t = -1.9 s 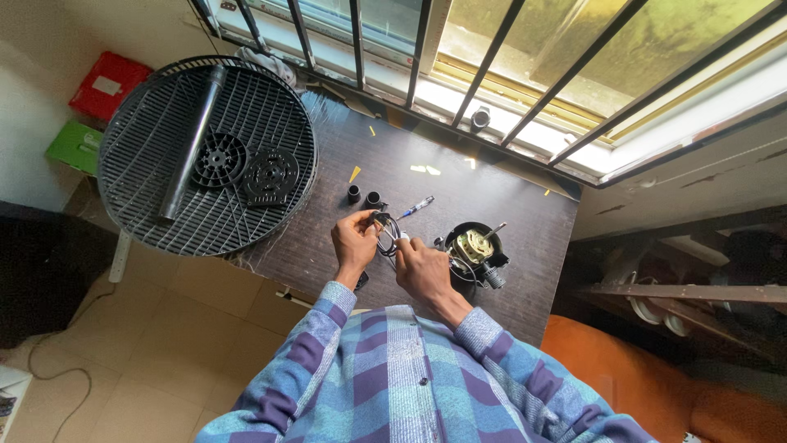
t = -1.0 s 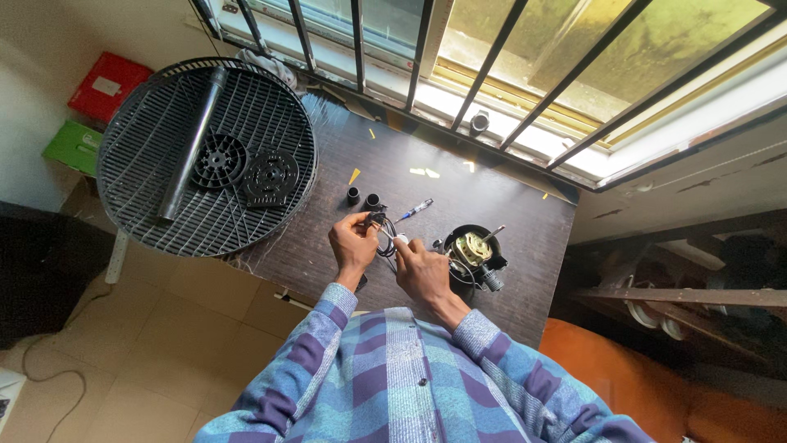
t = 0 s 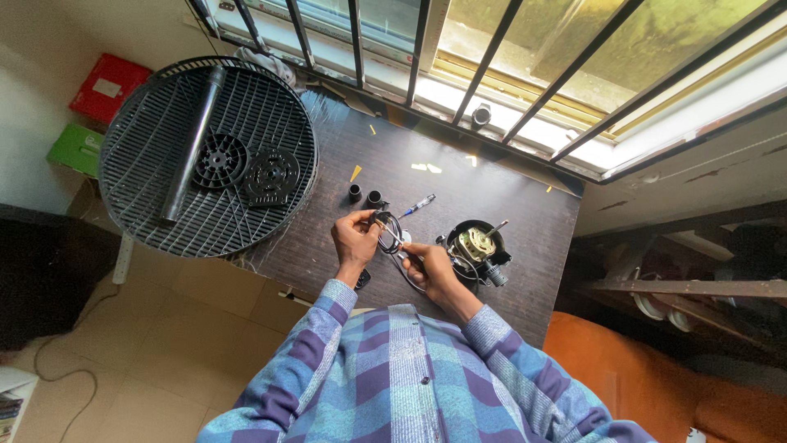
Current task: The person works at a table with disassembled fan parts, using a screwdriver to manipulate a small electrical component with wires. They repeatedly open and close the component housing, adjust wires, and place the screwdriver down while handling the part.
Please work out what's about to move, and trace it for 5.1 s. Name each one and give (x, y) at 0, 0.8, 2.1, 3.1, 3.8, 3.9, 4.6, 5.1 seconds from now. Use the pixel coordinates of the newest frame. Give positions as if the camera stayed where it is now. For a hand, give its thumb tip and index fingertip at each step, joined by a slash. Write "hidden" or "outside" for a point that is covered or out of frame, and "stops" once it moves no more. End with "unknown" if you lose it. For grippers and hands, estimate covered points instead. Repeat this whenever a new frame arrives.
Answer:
black electrical plug with cord: (378, 217) (388, 221) stops
left hand: (378, 224)/(376, 214) (385, 224)/(384, 219) (390, 218)/(390, 213) stops
right hand: (410, 247)/(401, 251) (415, 246)/(405, 246) (414, 250)/(411, 240) (412, 250)/(411, 243) (416, 242)/(413, 233) (416, 243)/(413, 234) stops

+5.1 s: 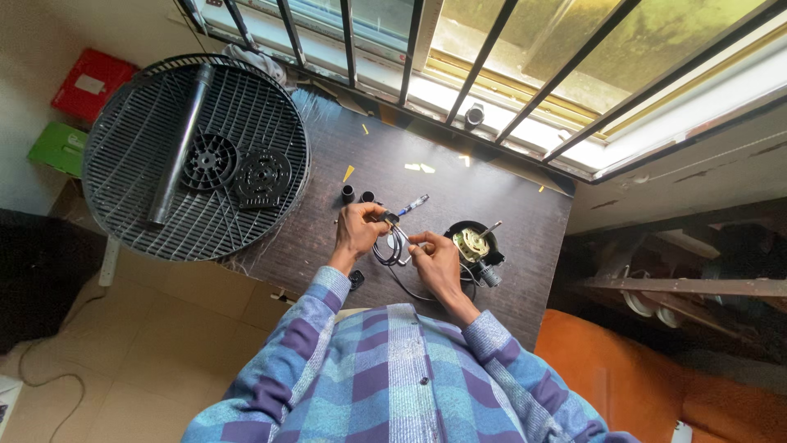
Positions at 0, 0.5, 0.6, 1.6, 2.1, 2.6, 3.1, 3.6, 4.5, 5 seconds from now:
black electrical plug with cord: (389, 218) (391, 230) (394, 233) (414, 250) (415, 236) (380, 228) (428, 214) (456, 209) (427, 237) (447, 202)
gray-handled screwdriver: (409, 242) (480, 231) (504, 233) (505, 239) (509, 246) stops
left hand: (385, 223)/(389, 218) (392, 234)/(385, 219) (398, 236)/(391, 221) (422, 264)/(413, 235) (438, 242)/(416, 230) (360, 215)/(376, 224) (394, 232)/(391, 219) (414, 248)/(416, 235) (411, 239)/(412, 234) (410, 250)/(416, 241)
right hand: (412, 247)/(409, 240) (476, 243)/(482, 229) (496, 249)/(504, 236) (498, 243)/(511, 236) (436, 257)/(435, 235) (384, 247)/(379, 249) (419, 234)/(412, 227) (444, 228)/(439, 221) (416, 234)/(425, 228) (428, 221)/(432, 213)

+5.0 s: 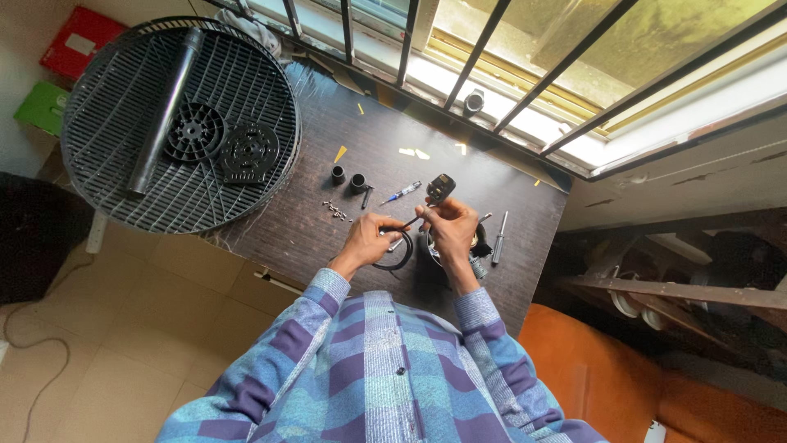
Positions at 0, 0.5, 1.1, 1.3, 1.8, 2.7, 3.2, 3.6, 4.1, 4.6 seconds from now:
black electrical plug with cord: (440, 188) (448, 192) (453, 205) (448, 204) (413, 215) (411, 218) (413, 221) stops
left hand: (400, 235)/(406, 227) (396, 231)/(403, 226) (398, 239)/(400, 229) (401, 242)/(403, 234) (399, 214)/(405, 207) (404, 214)/(404, 212) (405, 218)/(405, 215) (404, 220)/(400, 221) stops
right hand: (420, 206)/(424, 199) (429, 219)/(431, 190) (424, 212)/(435, 205) (424, 213)/(434, 204) (399, 227)/(397, 209) (417, 220)/(412, 220) (419, 223)/(413, 223) (413, 224)/(408, 225) (412, 223)/(411, 225) (411, 224)/(414, 232)

